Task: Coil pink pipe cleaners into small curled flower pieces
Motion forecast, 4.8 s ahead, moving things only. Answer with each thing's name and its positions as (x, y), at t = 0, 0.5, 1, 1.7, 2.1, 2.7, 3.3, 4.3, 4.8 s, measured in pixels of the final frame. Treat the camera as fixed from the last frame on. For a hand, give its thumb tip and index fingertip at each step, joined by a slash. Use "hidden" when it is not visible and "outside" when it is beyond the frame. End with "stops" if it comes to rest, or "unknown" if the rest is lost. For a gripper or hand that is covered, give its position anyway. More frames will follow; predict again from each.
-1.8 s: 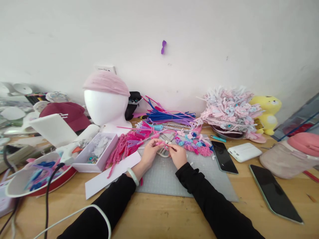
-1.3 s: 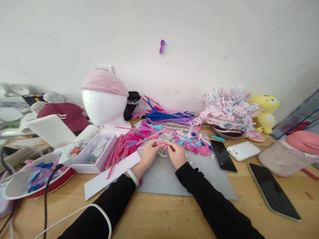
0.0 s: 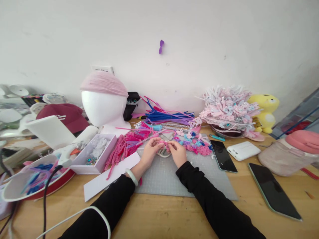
left hand: (163, 144)/(161, 140) (162, 143)/(162, 142) (165, 145)/(165, 149) (165, 145)/(163, 152) (165, 146)/(166, 145) (163, 144)/(162, 147) (163, 147)/(163, 149) (157, 141)/(158, 142) (167, 148)/(170, 148)
right hand: (169, 145)/(166, 144) (168, 146)/(166, 145) (166, 148)/(165, 146) (166, 149)/(163, 148) (167, 149)/(164, 150) (166, 149)/(164, 149) (166, 151)/(166, 152) (165, 149)/(166, 151) (169, 146)/(171, 149)

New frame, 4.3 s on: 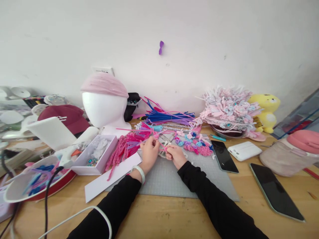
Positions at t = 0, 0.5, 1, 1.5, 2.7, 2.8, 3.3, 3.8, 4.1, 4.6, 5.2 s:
pink pipe cleaner: (161, 145) (168, 148) (168, 147) (169, 148) (170, 148) (170, 150) (170, 150) (170, 151) (169, 152) (167, 149) (166, 147)
left hand: (157, 142)/(158, 143) (168, 149)/(170, 148) (167, 149)/(169, 150) (168, 150)/(169, 152) (170, 151)/(171, 149) (170, 151)/(171, 149) (171, 151)/(170, 150) (171, 152)/(170, 152) (171, 151)/(169, 154) (167, 148)/(167, 151) (165, 147)/(166, 149)

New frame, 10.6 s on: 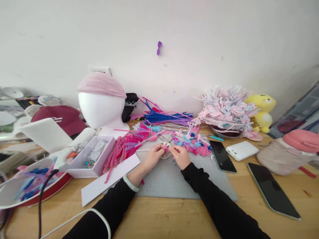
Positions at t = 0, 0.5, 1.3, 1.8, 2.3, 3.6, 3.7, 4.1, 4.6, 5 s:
left hand: (166, 149)/(165, 152) (171, 154)/(168, 157) (166, 150)/(167, 150) (166, 150)/(167, 154) (164, 153)/(164, 154) (166, 148)/(164, 154) (166, 148)/(164, 155) (167, 151)/(166, 155) (167, 149)/(168, 150) (166, 148)/(167, 149)

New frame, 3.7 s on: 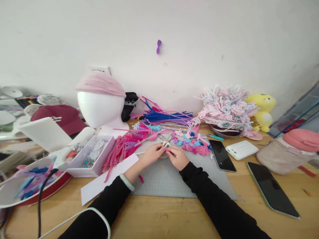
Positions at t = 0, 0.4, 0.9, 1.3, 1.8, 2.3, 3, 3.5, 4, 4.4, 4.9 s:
left hand: (166, 148)/(164, 154) (167, 150)/(165, 154) (167, 148)/(167, 149) (166, 147)/(167, 149) (166, 146)/(167, 146) (166, 147)/(168, 146) (168, 149)/(169, 148) (164, 148)/(167, 147) (166, 149)/(168, 149) (168, 153)/(169, 153) (168, 150)/(169, 153)
right hand: (166, 151)/(165, 155) (167, 150)/(166, 156) (169, 147)/(167, 153) (168, 149)/(165, 151) (166, 149)/(164, 152) (167, 150)/(166, 149) (168, 147)/(172, 153) (167, 147)/(168, 148) stops

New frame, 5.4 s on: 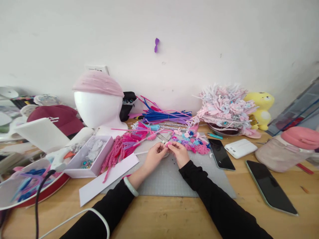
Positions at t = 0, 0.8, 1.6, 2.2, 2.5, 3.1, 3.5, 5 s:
right hand: (169, 145)/(169, 144) (167, 147)/(169, 148) (168, 146)/(168, 148) (167, 146)/(167, 148) (166, 147)/(167, 149) (166, 147)/(166, 150) (167, 146)/(168, 149) (169, 146)/(168, 147)

